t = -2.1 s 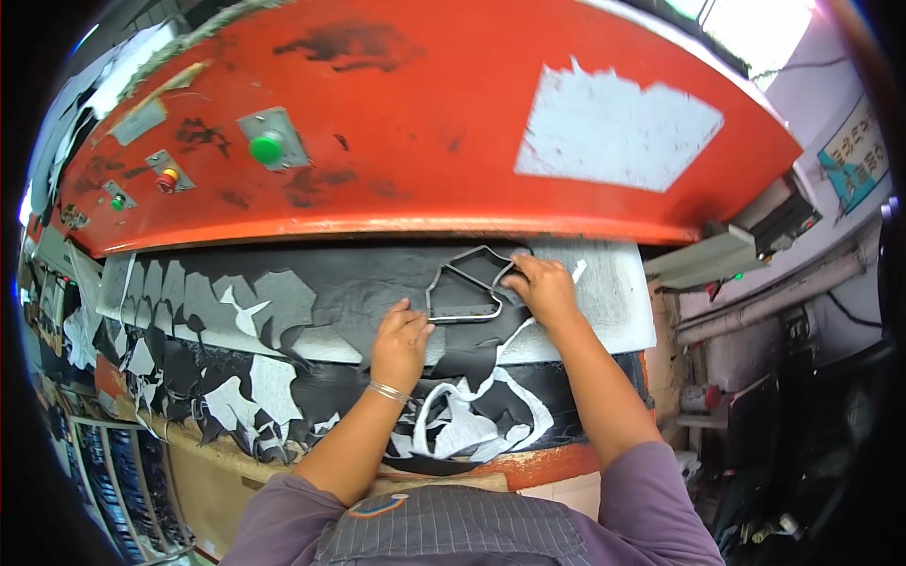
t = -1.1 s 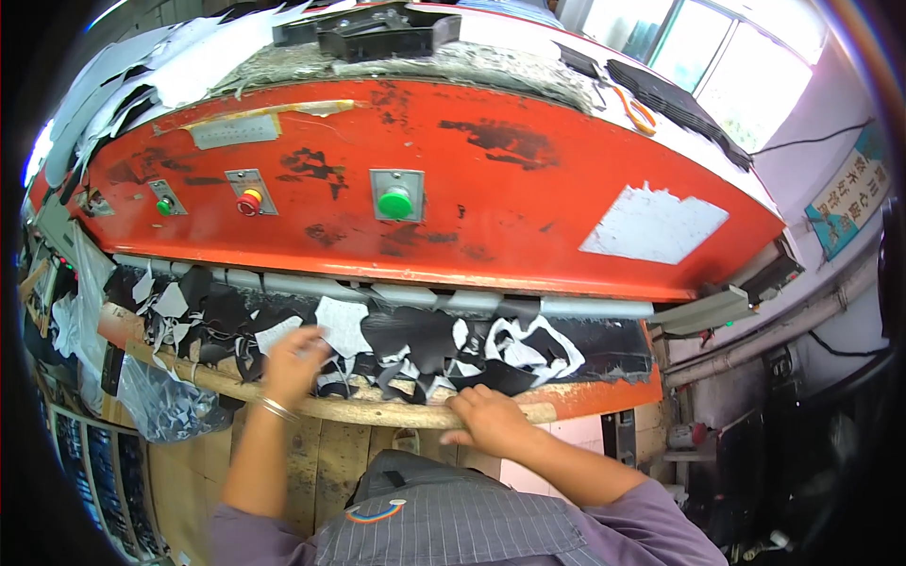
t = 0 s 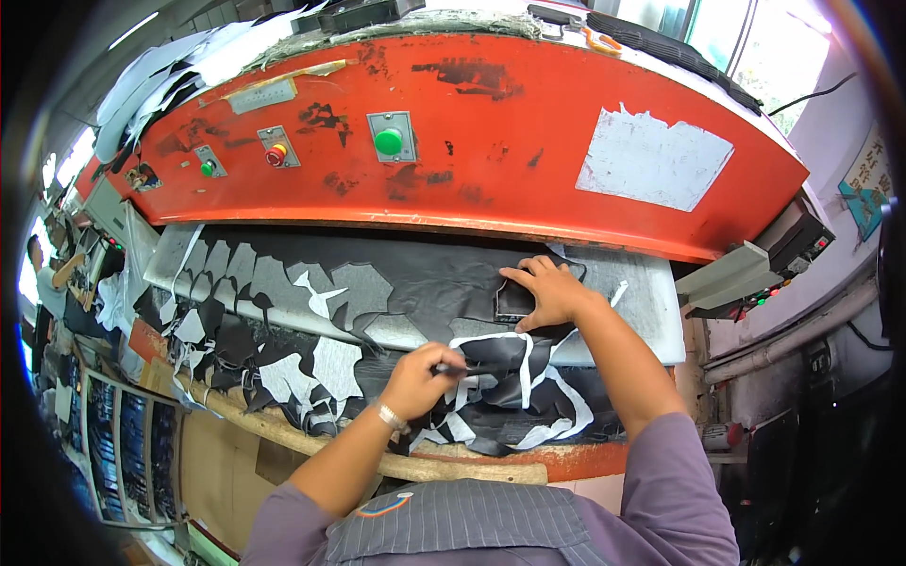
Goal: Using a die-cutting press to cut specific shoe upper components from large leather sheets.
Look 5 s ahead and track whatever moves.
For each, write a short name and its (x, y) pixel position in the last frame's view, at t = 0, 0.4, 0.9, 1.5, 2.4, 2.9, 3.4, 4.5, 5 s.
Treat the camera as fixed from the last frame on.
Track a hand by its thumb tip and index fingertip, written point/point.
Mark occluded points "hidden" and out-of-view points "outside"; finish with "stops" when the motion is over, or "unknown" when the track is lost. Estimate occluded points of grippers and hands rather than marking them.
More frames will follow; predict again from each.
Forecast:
metal cutting die: (515, 300) (551, 374) (540, 445) (540, 445) hidden hidden hidden hidden hidden
stack of black cut leather pieces: hidden hidden hidden (490, 392) (217, 325) (197, 338) (206, 346) (192, 357) (187, 288)
bunch of grey-backed cut leather pieces: (337, 368) (337, 368) (337, 368) (337, 368) (337, 368) (291, 406) (212, 348) (248, 394) (249, 396)
left hand: (459, 377)/(459, 367) (534, 380)/(549, 369) (498, 308)/(484, 290) (446, 405)/(444, 384) (202, 340)/(197, 333) (187, 352)/(182, 345) (198, 361)/(192, 348) (183, 362)/(182, 357) (190, 295)/(183, 292)
right hand: (525, 333)/(505, 272) (540, 414)/(563, 355) (558, 337)/(563, 318) (580, 316)/(582, 294) (357, 373)/(360, 371) (304, 409)/(307, 385) (223, 346)/(233, 331) (272, 401)/(257, 389) (272, 419)/(260, 405)

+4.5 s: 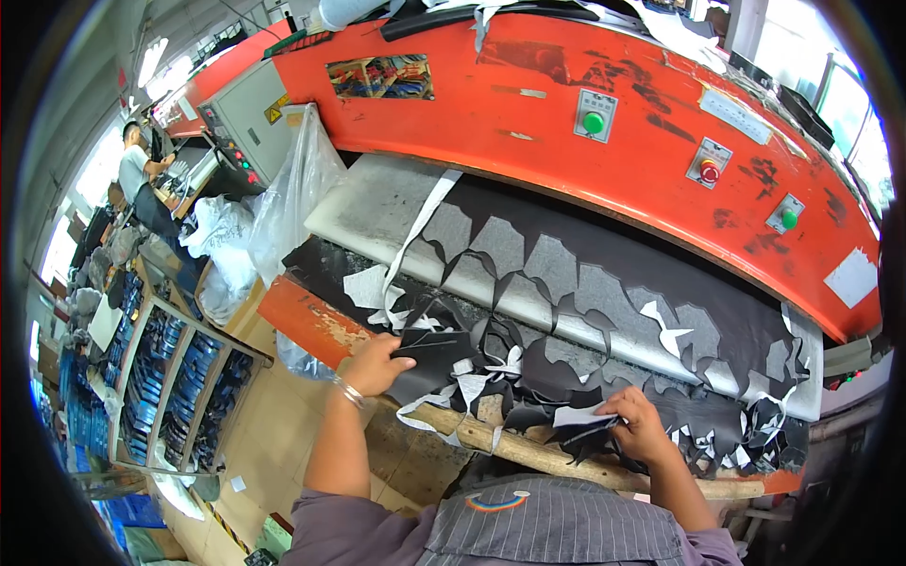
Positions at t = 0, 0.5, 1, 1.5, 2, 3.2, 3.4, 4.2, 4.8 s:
large black leather sheet: (616, 262) (616, 262) (616, 262) (616, 262) (616, 262) (591, 270) (605, 271) (610, 277) (604, 288)
stack of black cut leather pieces: (429, 359) (361, 248) (363, 281) (486, 435) outside hidden hidden hidden hidden
bunch of grey-backed cut leather pieces: (583, 422) (554, 424) (591, 373) hidden hidden hidden hidden hidden hidden
left hand: (411, 364)/(400, 355) (368, 259)/(350, 251) (344, 279)/(363, 266) (479, 452)/(462, 424) outside (406, 222)/(381, 214) (411, 197)/(387, 195) (353, 224)/(345, 226) (510, 343)/(508, 301)
right hand: (609, 427)/(598, 415) (581, 445)/(574, 431) (615, 388)/(610, 375) (690, 365)/(690, 342) (780, 322)/(776, 312) (743, 349)/(745, 366) (746, 349)/(747, 367) (738, 368)/(739, 383) (760, 410)/(771, 392)

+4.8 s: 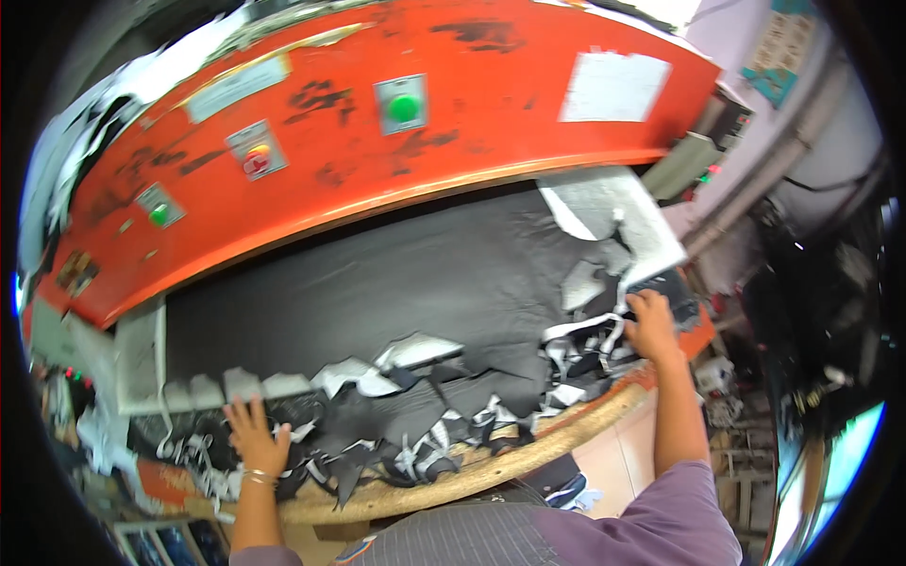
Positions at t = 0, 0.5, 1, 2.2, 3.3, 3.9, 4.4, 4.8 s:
metal cutting die: hidden hidden (389, 368) (199, 361) hidden hidden (192, 374) (211, 370)
sliding press table with white cutting board: (403, 375) (403, 375) (403, 375) (403, 375) (403, 375) (340, 378) (330, 394) (330, 394)
left hand: (282, 429)/(255, 397) (283, 518)/(280, 494) (199, 380)/(198, 363) unknown

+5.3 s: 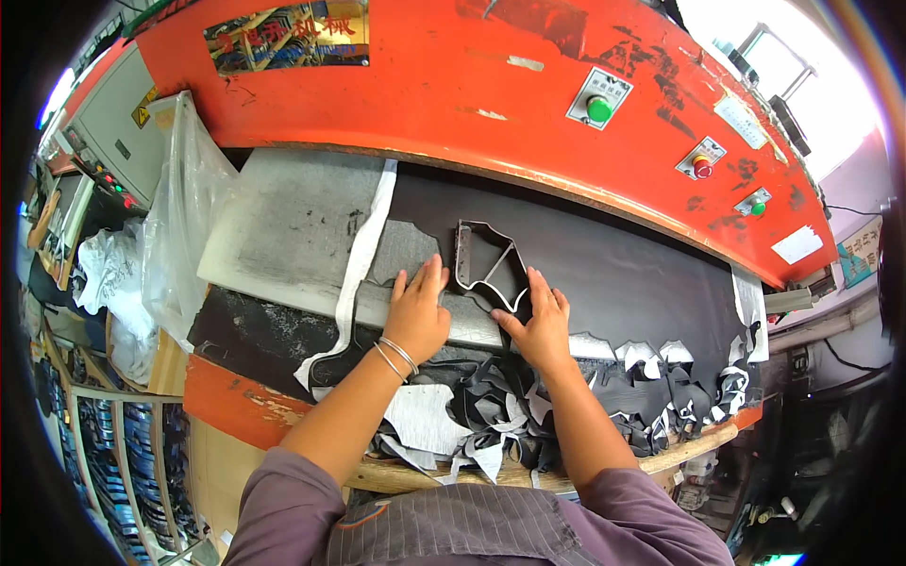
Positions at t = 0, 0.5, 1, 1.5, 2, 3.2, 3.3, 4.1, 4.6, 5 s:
metal cutting die: (490, 265) (494, 263) hidden hidden hidden (551, 271) (548, 271) (570, 277) (573, 283) (575, 288)
sliding press table with white cutting board: (510, 340) (510, 340) (510, 340) (510, 340) (505, 351) (530, 341) (530, 341) (563, 343) (646, 392) (616, 387)
left hand: (437, 310)/(433, 259) (443, 310)/(437, 257) (645, 277)/(633, 270) (445, 462)/(430, 465) (445, 475)/(430, 475) (486, 324)/(486, 273) (488, 316)/(488, 266) (498, 308)/(499, 258) (650, 282)/(626, 298) (553, 478)/(541, 478)
right hand: (497, 317)/(535, 269) (493, 314)/(535, 272) (810, 297)/(810, 294) (556, 489)/(566, 456) (509, 501)/(519, 480) (546, 308)/(569, 259) (546, 313)/(572, 265) (564, 319)/(602, 273) (813, 282)/(825, 286) (574, 495)/(578, 471)

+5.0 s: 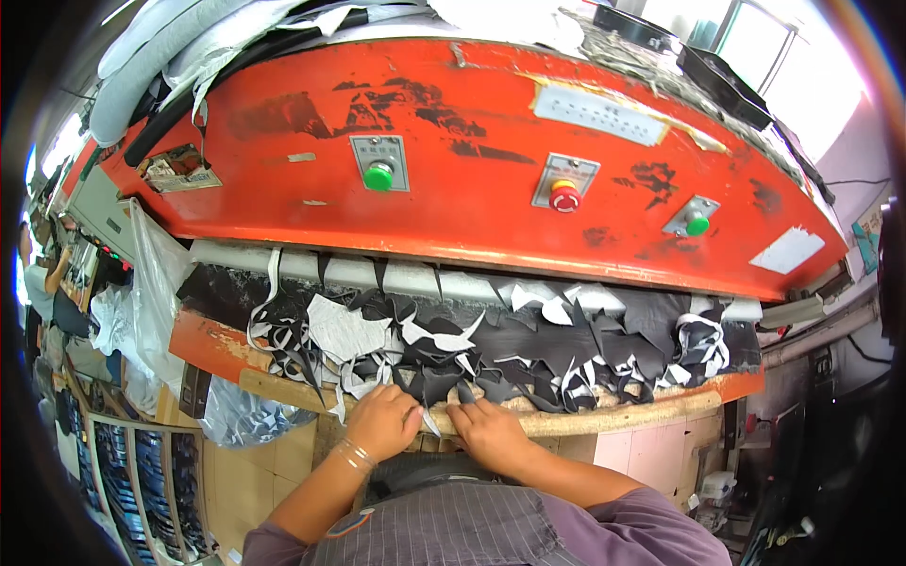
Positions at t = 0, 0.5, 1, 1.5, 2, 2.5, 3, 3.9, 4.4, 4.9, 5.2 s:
metal cutting die: (418, 224) (420, 228) (421, 257) (484, 231) (488, 246) (482, 246) (480, 256) (476, 231) (473, 220) (499, 232) (539, 232)
sliding press table with white cutting board: (467, 311) (463, 291) (454, 287) (454, 287) (454, 287) (454, 287) (454, 287) (471, 307) (502, 286) stops
black cut leather piece: hidden hidden hidden hidden hidden hidden hidden hidden hidden (468, 284) (445, 340)
left hand: (420, 412)/(411, 412) (414, 400)/(411, 396) (416, 276)/(414, 242) (407, 308)/(402, 249) (445, 281)/(445, 240) (450, 282)/(450, 247) (423, 241)/(423, 225) (453, 415)/(452, 390) (439, 299)/(429, 260) (456, 299)/(455, 291) (429, 346)/(437, 291)
right hand: (455, 443)/(454, 413) (433, 347)/(438, 314) (432, 296)/(431, 263) (490, 266)/(499, 228) (512, 301)/(522, 243) (513, 304)/(524, 247) (629, 236)/(660, 201) (478, 417)/(481, 391) (469, 261)/(480, 223) (502, 284)/(506, 247) (543, 269)/(544, 235)

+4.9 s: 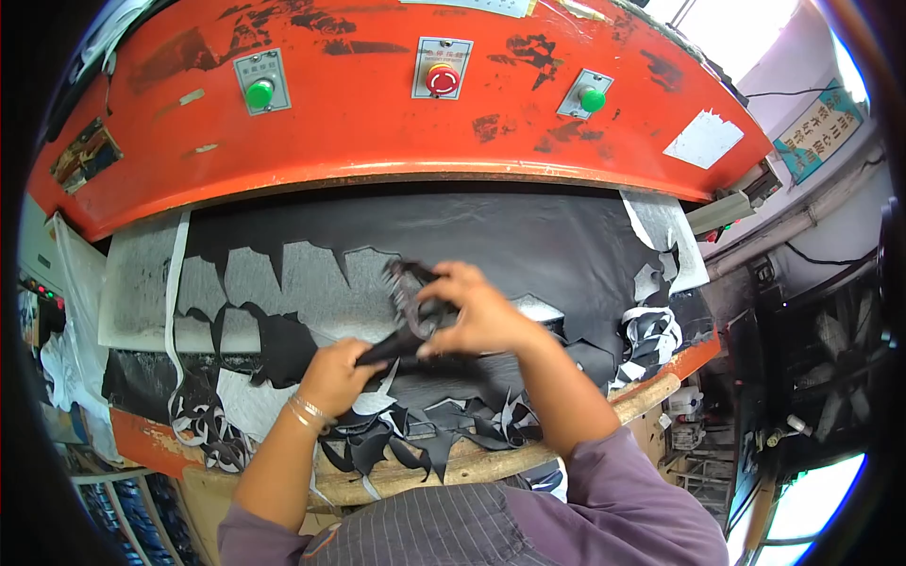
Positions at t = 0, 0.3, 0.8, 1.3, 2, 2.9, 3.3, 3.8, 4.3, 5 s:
metal cutting die: (413, 294) (466, 266) (476, 278) (477, 280) hidden (464, 281) (450, 277) (538, 265) stops
sliding press table with white cutting board: (418, 340) (418, 340) (418, 340) (418, 340) (418, 340) (455, 337) (463, 332) stops
black cut leather piece: (389, 348) (378, 439) hidden hidden (388, 416) stops
left hand: (379, 371)/(375, 358) (363, 447)/(353, 383) (431, 324)/(402, 272) (433, 322)/(410, 267) (232, 272)/(232, 298) (466, 478)/(456, 456) (437, 325)/(401, 269) (460, 396)/(448, 387) (513, 344)/(508, 315) (513, 347)/(514, 324)
right hand: (430, 352)/(427, 296) (477, 306)/(472, 259) (512, 323)/(509, 259) (519, 326)/(512, 257) (710, 177)/(754, 166) (519, 456)/(504, 428) (461, 314)/(457, 275) (536, 307)/(534, 268) (554, 314)/(570, 264) (555, 313)/(573, 269)

